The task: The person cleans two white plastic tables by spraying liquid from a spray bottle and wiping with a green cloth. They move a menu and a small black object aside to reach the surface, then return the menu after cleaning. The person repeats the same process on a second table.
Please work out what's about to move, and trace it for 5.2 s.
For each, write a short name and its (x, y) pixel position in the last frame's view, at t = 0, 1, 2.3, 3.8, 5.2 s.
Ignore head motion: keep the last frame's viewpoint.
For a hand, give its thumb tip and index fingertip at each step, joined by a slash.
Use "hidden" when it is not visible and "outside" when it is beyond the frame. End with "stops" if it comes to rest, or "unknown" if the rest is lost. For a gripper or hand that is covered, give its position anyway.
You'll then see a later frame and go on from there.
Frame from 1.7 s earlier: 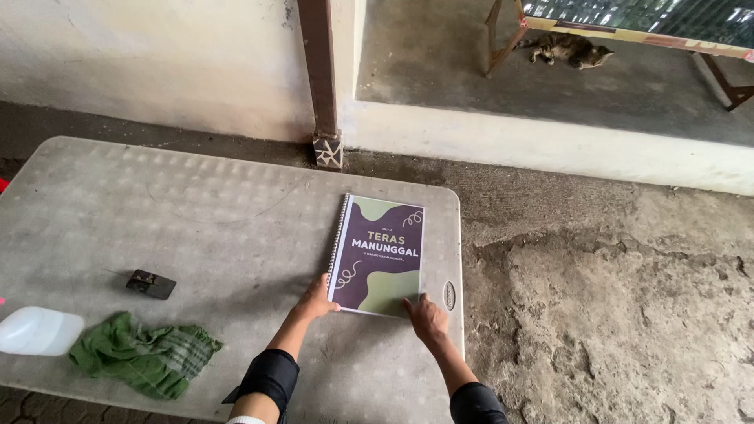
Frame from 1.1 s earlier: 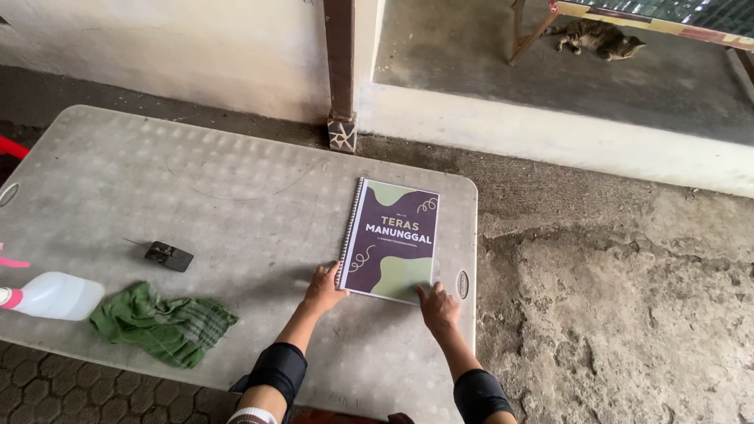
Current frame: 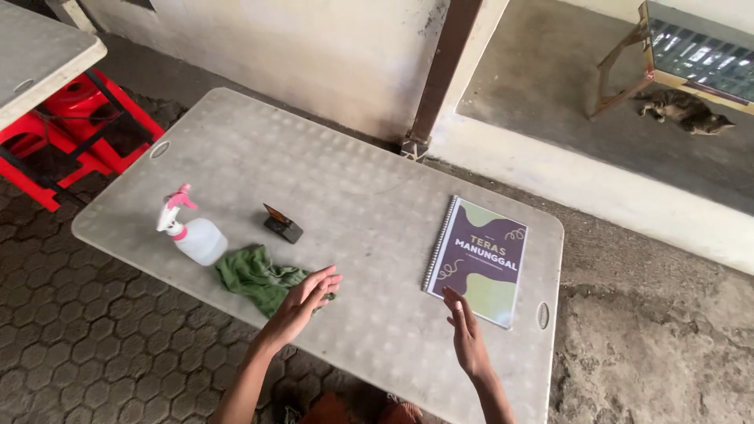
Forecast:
small black stand with orange card: (283, 225) (283, 225) (362, 221) (381, 210) (381, 210)
white spray bottle with pink nozzle: (193, 233) (193, 233) (193, 233) (193, 233) (172, 249)
green cloth: (262, 280) (262, 280) (262, 280) (281, 261) (390, 300)
left hand: (324, 281)/(332, 266) (279, 260)/(273, 233) (341, 250)/(354, 223) (229, 255)/(222, 206) (215, 232)/(202, 255)
right hand: (459, 303)/(448, 289) (317, 275)/(332, 259) (371, 243)/(380, 221) (288, 286)/(297, 257) (392, 304)/(417, 300)

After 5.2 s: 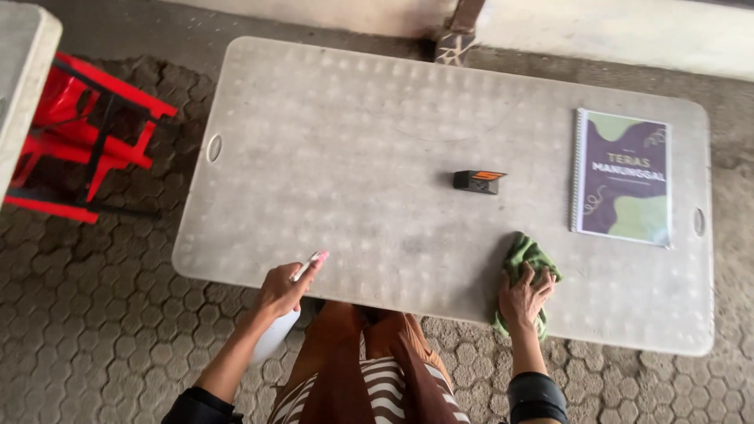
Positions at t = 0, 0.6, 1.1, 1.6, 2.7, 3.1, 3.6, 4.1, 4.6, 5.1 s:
white spray bottle with pink nozzle: (286, 304) (292, 236) (287, 217) (289, 213) (272, 212) (230, 224) (132, 235) (112, 239) (165, 268) (161, 273)
green cloth: (525, 280) (419, 266) (507, 260) (422, 269) (376, 251) (476, 280) (352, 247) (414, 266) (404, 240) (426, 240)
left hand: (316, 264)/(300, 288) (288, 213)/(294, 205) (280, 214)/(281, 201) (280, 210)/(280, 198) (278, 216)/(272, 196) (248, 217)/(253, 201) (144, 229)/(158, 216) (132, 229)/(149, 210) (196, 241)/(216, 247) (185, 247)/(198, 266)
right hand: (505, 273)/(528, 262) (391, 278)/(378, 251) (477, 248)/(484, 228) (401, 288)/(380, 272) (340, 271)/(332, 246) (455, 295)/(449, 264) (325, 248)/(308, 238) (409, 265)/(398, 239) (378, 233)/(375, 212) (404, 231)/(397, 217)

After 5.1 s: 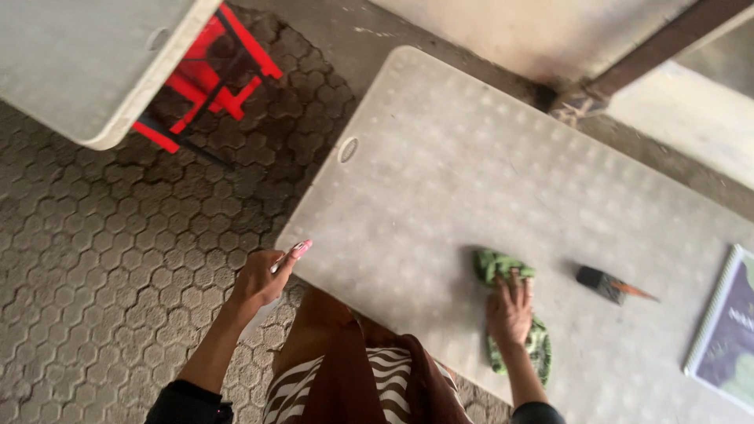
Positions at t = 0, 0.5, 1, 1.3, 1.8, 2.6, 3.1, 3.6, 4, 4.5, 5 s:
white spray bottle with pink nozzle: (279, 277) (251, 274) (234, 229) (220, 221) (220, 195) (221, 196) (222, 194) (228, 195) (227, 195) (226, 190) (228, 199)
green cloth: (512, 309) (417, 237) (446, 254) (400, 216) (398, 254) (359, 272) (410, 196) (378, 256) (401, 209) (390, 259) (368, 209)
left hand: (297, 250)/(295, 266) (260, 240)/(273, 254) (248, 203)/(250, 221) (236, 187)/(248, 201) (233, 169)/(246, 185) (238, 163)/(251, 183) (238, 166)/(254, 178) (249, 165)/(259, 184) (247, 168)/(256, 186) (247, 161)/(258, 180) (249, 169)/(257, 188)
right hand: (496, 293)/(492, 277) (394, 248)/(375, 234) (428, 252)/(419, 228) (375, 220)/(364, 198) (377, 256)/(365, 242) (342, 278)/(329, 258) (394, 199)/(379, 177) (363, 252)/(353, 236) (389, 219)/(369, 199) (376, 260)/(364, 242) (357, 206)/(331, 193)

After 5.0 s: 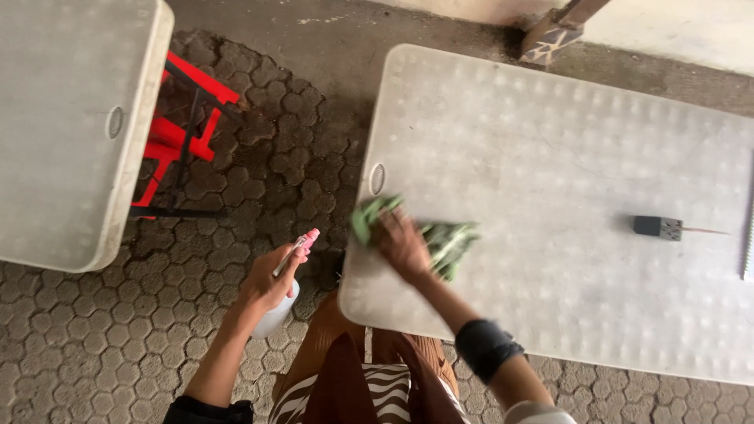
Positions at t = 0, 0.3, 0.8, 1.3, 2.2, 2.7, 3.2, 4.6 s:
white spray bottle with pink nozzle: (283, 286) (302, 276) (347, 289) (404, 287) (395, 269) (388, 227) (383, 220) (370, 242)
green cloth: (412, 237) (417, 301) (514, 212) (489, 306) (480, 286) (540, 182) (472, 249) (477, 124)
left hand: (298, 250)/(302, 260) (320, 246)/(319, 245) (356, 264)/(356, 265) (422, 262)/(412, 263) (403, 222)/(395, 233) (383, 232)/(381, 203) (376, 241)/(372, 206) (353, 251)/(347, 236)
right hand: (400, 237)/(368, 232) (396, 325)/(385, 304) (484, 210)/(480, 194) (477, 329)/(458, 309) (456, 307)/(443, 291) (511, 175)/(512, 151) (445, 272)/(433, 257) (454, 127)/(440, 109)

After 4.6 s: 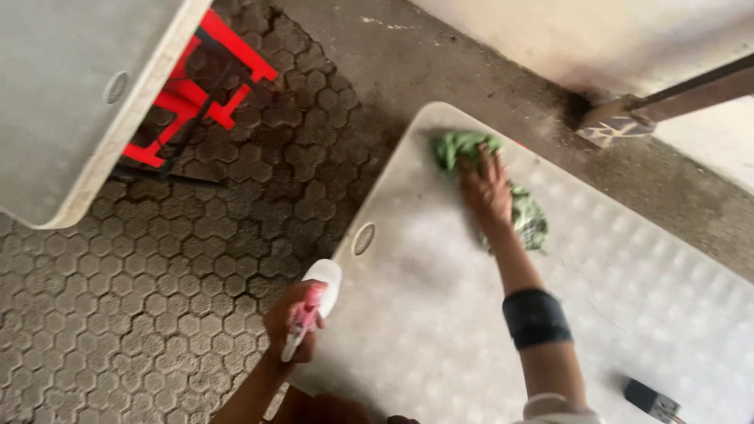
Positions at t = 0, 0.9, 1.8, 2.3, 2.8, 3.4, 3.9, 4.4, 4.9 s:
white spray bottle with pink nozzle: (313, 302) (307, 301) (312, 297) (308, 292) (313, 292) (342, 249) (353, 241) (343, 230) (350, 219)
green cloth: (489, 188) (435, 197) (473, 229) (459, 214) (499, 247) (447, 269) (552, 240) (444, 287) (556, 282)
left hand: (291, 307)/(292, 287) (291, 309)/(301, 292) (299, 315)/(301, 294) (295, 317)/(306, 302) (301, 309)/(311, 290) (332, 256)/(344, 234) (343, 246)/(349, 216) (330, 223)/(342, 207) (340, 211)/(348, 192)
right hand: (463, 184)/(454, 160) (405, 202)/(406, 174) (451, 234)/(465, 210) (427, 215)/(429, 187) (479, 244)/(478, 227) (418, 279)/(408, 257) (527, 238)/(522, 213) (417, 301)/(405, 277) (527, 273)/(534, 248)

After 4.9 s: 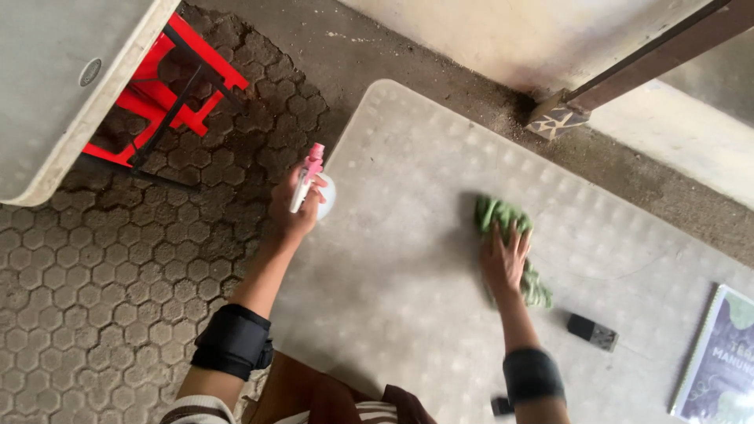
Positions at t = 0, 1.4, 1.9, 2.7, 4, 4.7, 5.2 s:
white spray bottle with pink nozzle: (315, 190) (253, 194) (251, 195) (244, 198) (291, 210) (306, 208) (316, 214)
green cloth: (511, 247) (406, 239) (351, 282) (312, 294) (428, 302) (374, 328) (427, 302)
left hand: (304, 182)/(312, 164) (249, 193)/(262, 168) (245, 195)/(259, 165) (240, 195)/(258, 172) (284, 209)/(304, 190) (304, 206)/(319, 184) (310, 217)/(328, 199)
right hand: (485, 242)/(489, 217) (400, 251)/(373, 222) (343, 281)/(318, 267) (294, 307)/(274, 285) (407, 291)/(406, 270) (365, 323)/(364, 309) (424, 301)/(407, 267)

